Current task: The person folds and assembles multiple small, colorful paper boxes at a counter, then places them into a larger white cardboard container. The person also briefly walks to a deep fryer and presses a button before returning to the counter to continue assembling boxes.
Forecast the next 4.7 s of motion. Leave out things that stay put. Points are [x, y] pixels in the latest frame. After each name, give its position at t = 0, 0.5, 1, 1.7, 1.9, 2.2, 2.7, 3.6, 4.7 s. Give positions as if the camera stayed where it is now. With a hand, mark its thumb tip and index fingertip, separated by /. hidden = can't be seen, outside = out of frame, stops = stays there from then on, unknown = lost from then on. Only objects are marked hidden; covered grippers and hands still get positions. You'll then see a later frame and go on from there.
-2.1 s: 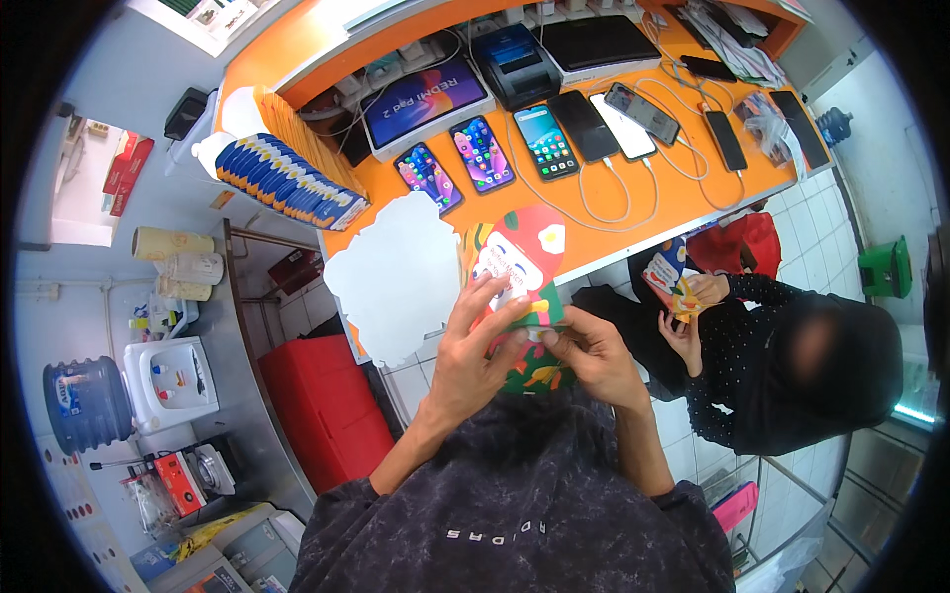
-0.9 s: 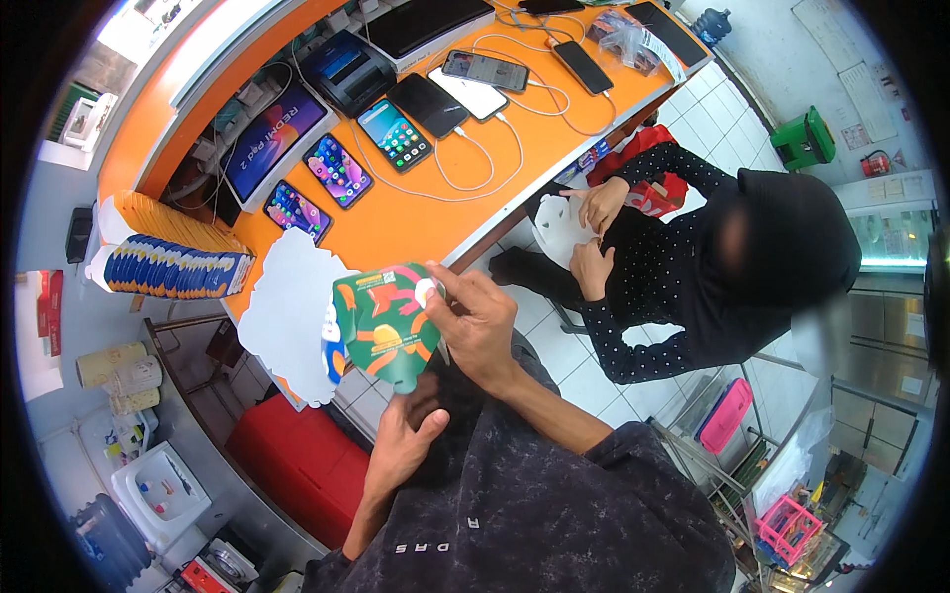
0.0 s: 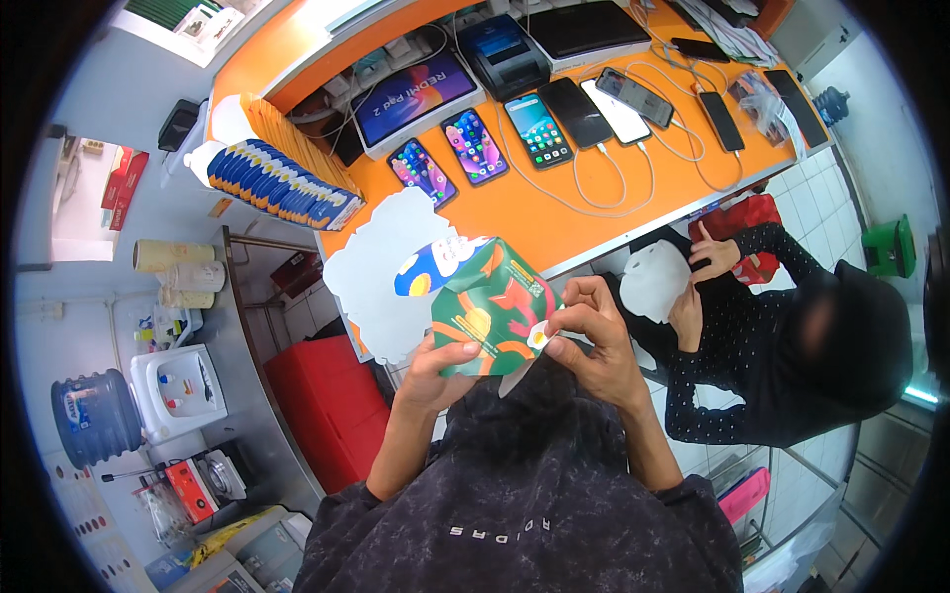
colorful folded paper box: [478, 301] [481, 285] [490, 298] [494, 292] [508, 284] [510, 273] [508, 270] [519, 305] [498, 273]
left hand: [467, 348]/[486, 299] [486, 341]/[505, 289] [481, 355]/[507, 310] [480, 367]/[497, 343] [483, 367]/[503, 349] [501, 366]/[508, 335] [454, 329]/[440, 272] [529, 347]/[533, 300] [493, 336]/[490, 325]
right hand: [540, 350]/[547, 331] [544, 333]/[562, 324] [534, 342]/[558, 302] [510, 322]/[536, 256] [509, 335]/[545, 264] [515, 319]/[578, 243] [557, 356]/[589, 269] [539, 356]/[529, 337] [514, 341]/[515, 323]

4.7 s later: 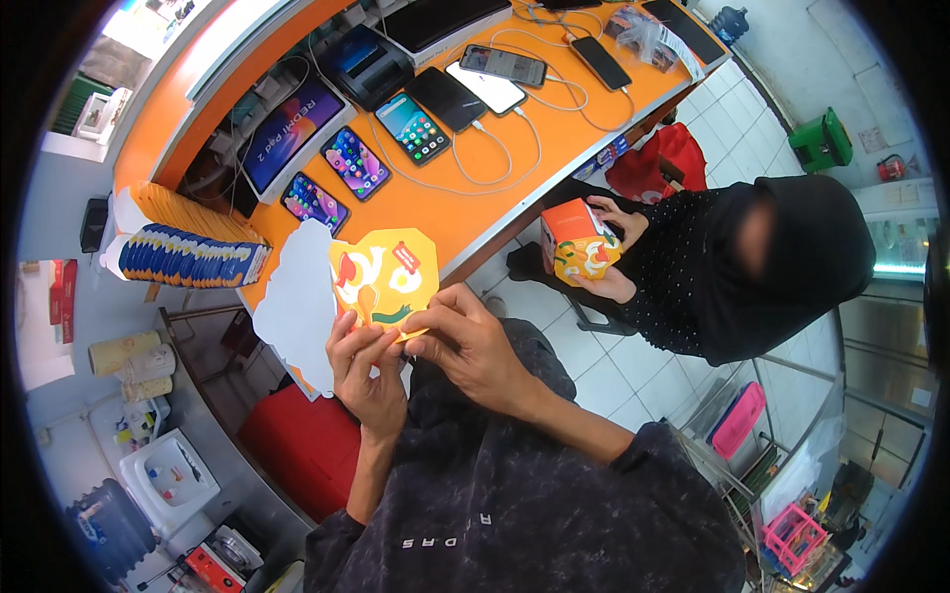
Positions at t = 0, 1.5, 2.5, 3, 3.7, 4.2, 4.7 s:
colorful folded paper box: [384, 282] [431, 383] [432, 400] [436, 392] [418, 334] [398, 327] [404, 330]
left hand: [403, 343]/[395, 333] [437, 378]/[448, 360] [443, 394]/[457, 371] [431, 389]/[448, 359] [381, 320]/[405, 304] [391, 343]/[373, 311] [395, 348]/[391, 317]
right hand: [414, 344]/[411, 326] [460, 395]/[472, 374] [468, 403]/[464, 351] [466, 383]/[465, 353] [441, 395]/[416, 370] [428, 383]/[428, 365] [431, 364]/[445, 357]

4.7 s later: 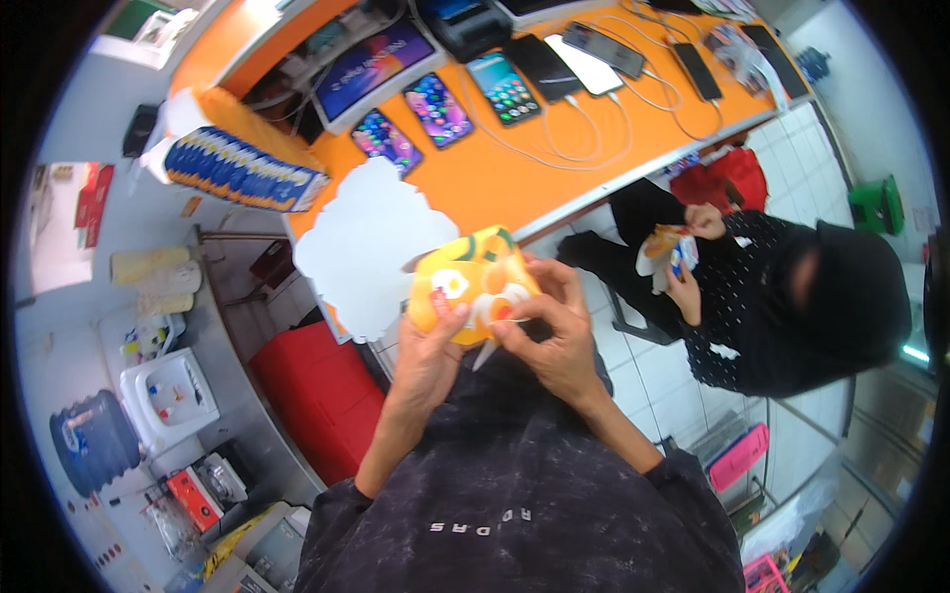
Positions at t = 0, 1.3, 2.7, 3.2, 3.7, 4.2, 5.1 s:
colorful folded paper box: [472, 286] [459, 291] [89, 156] [137, 137] [145, 122] [142, 140] [175, 133]
left hand: [459, 303]/[458, 270] [491, 295]/[494, 263] [123, 169]/[101, 153] [158, 132]/[160, 117] [207, 153]/[185, 121] [224, 161]/[187, 131] [221, 159]/[198, 123]
right hand: [494, 327]/[511, 323] [508, 310]/[549, 236] [184, 138]/[120, 74] [221, 105]/[196, 71] [223, 79]/[212, 53] [215, 144]/[220, 116] [246, 129]/[260, 120]

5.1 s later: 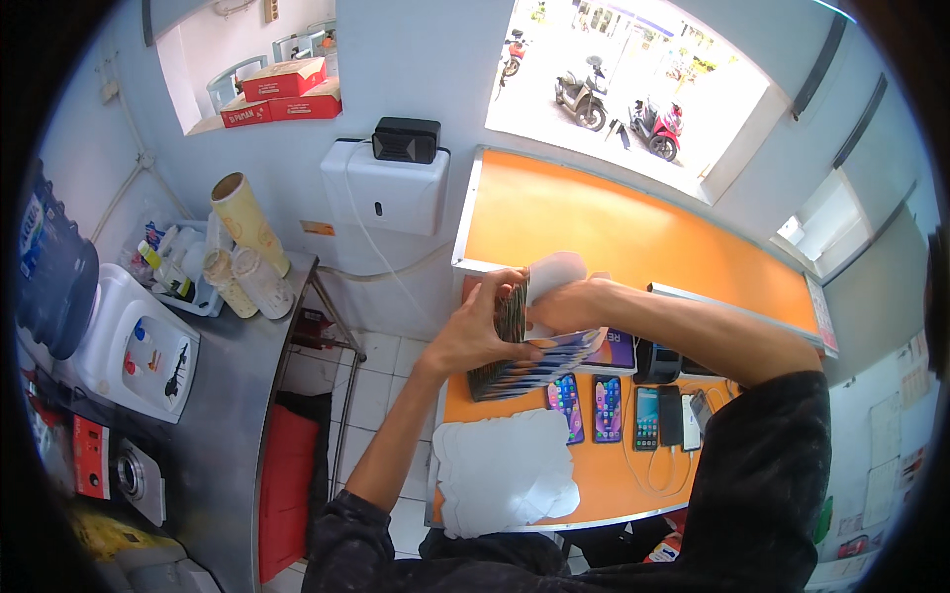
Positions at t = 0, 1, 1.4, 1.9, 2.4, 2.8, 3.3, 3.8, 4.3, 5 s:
colorful folded paper box: [543, 296] [569, 322] [555, 306] [734, 448] [720, 468] stops
stack of nested paper boxes: [525, 356] [528, 354] [512, 346] [664, 469] [663, 477] [671, 479] stops
flat colorful paper box blank: [505, 470] [505, 470] [505, 470] [505, 470] [505, 470] [505, 470] [505, 470] [501, 465] [503, 461] [544, 522]
left hand: [540, 363]/[518, 276] [493, 396]/[484, 330] [492, 394]/[483, 344] [617, 498]/[619, 443] [606, 498]/[612, 468] [557, 494]/[546, 443] [496, 519]/[483, 483] [479, 518]/[465, 489] [481, 515]/[468, 485] [464, 565]/[464, 545]
right hand: [532, 327]/[534, 322] [541, 327]/[540, 312] [575, 395]/[620, 352] [613, 498]/[667, 462] [616, 500]/[663, 467] [612, 499]/[655, 486] [546, 515]/[558, 495] [535, 506]/[551, 482] [555, 494]/[562, 478] [586, 574]/[617, 549]

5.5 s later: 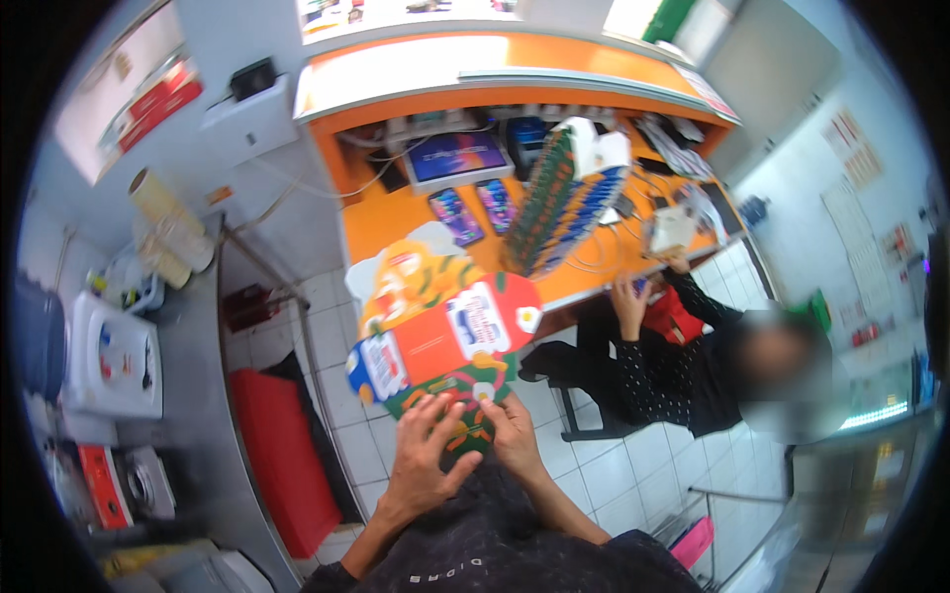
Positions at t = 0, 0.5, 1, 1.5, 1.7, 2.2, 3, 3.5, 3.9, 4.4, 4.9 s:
flat colorful paper box blank: [442, 338] [411, 373] [409, 314] [395, 299] [403, 297] [437, 282] [452, 266] stops
colorful folded paper box: [669, 231] [669, 231] [669, 231] [669, 231] [669, 231] [651, 223] [700, 138] [651, 126] [635, 138] [653, 123] [645, 95]
left hand: [479, 460]/[461, 406] [453, 427]/[402, 359] [338, 311]/[330, 300] [363, 301]/[341, 284] [370, 303]/[355, 285] [433, 305]/[429, 290] [545, 250]/[518, 189] [524, 246]/[524, 222] [547, 183]/[526, 138] [570, 125]/[559, 127] [557, 116]/[556, 121]
right hand: [485, 399]/[472, 384] [473, 420]/[459, 400] [482, 342]/[475, 328] [581, 316]/[579, 319] [607, 304]/[623, 305] [623, 264]/[642, 264] [728, 151]/[721, 136] [631, 75]/[619, 75] [604, 91]/[588, 94] [617, 117]/[612, 111] [606, 153]/[623, 144]

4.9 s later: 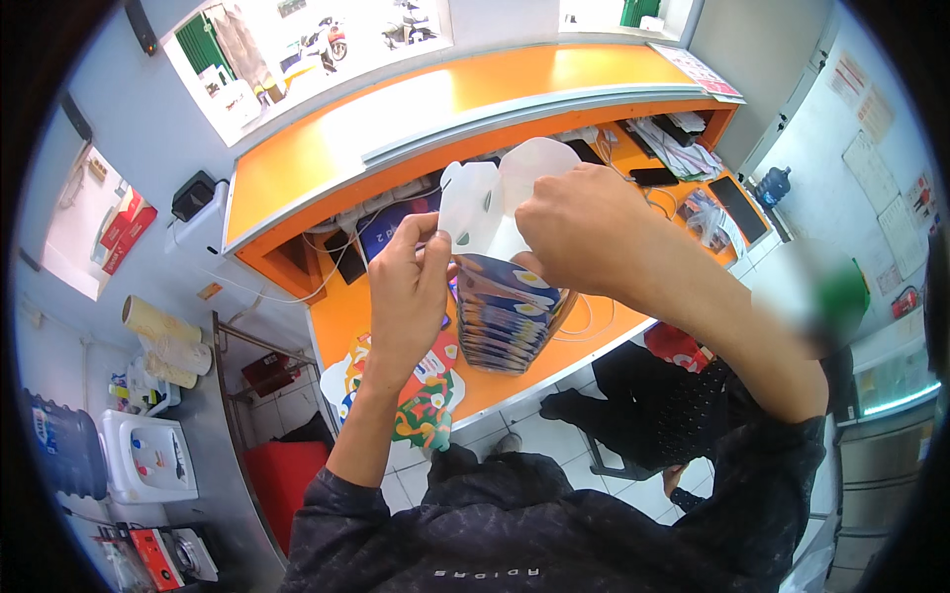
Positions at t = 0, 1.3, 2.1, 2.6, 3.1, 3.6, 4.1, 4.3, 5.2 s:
stack of nested paper boxes: [502, 323] [498, 340] [514, 334] [510, 342] [506, 337] [509, 341] [518, 347] [493, 341] [519, 348]
colorful folded paper box: [502, 222] [555, 254] [545, 256] [561, 281] [551, 276] [542, 278] [492, 261] [438, 265] [444, 239]
left hand: [441, 228]/[451, 225] [528, 368]/[479, 259] [499, 297]/[483, 249] [486, 290]/[505, 254] [482, 277]/[515, 243] [492, 239]/[508, 230] [498, 272]/[500, 237] [505, 379]/[508, 255] [512, 283]/[510, 251]
right hand: [521, 263]/[552, 234] [588, 330]/[595, 310] [559, 350]/[524, 297] [553, 371]/[521, 302] [541, 348]/[521, 292] [564, 348]/[518, 309] [568, 347]/[517, 302] [561, 362]/[537, 329] [570, 347]/[540, 315]

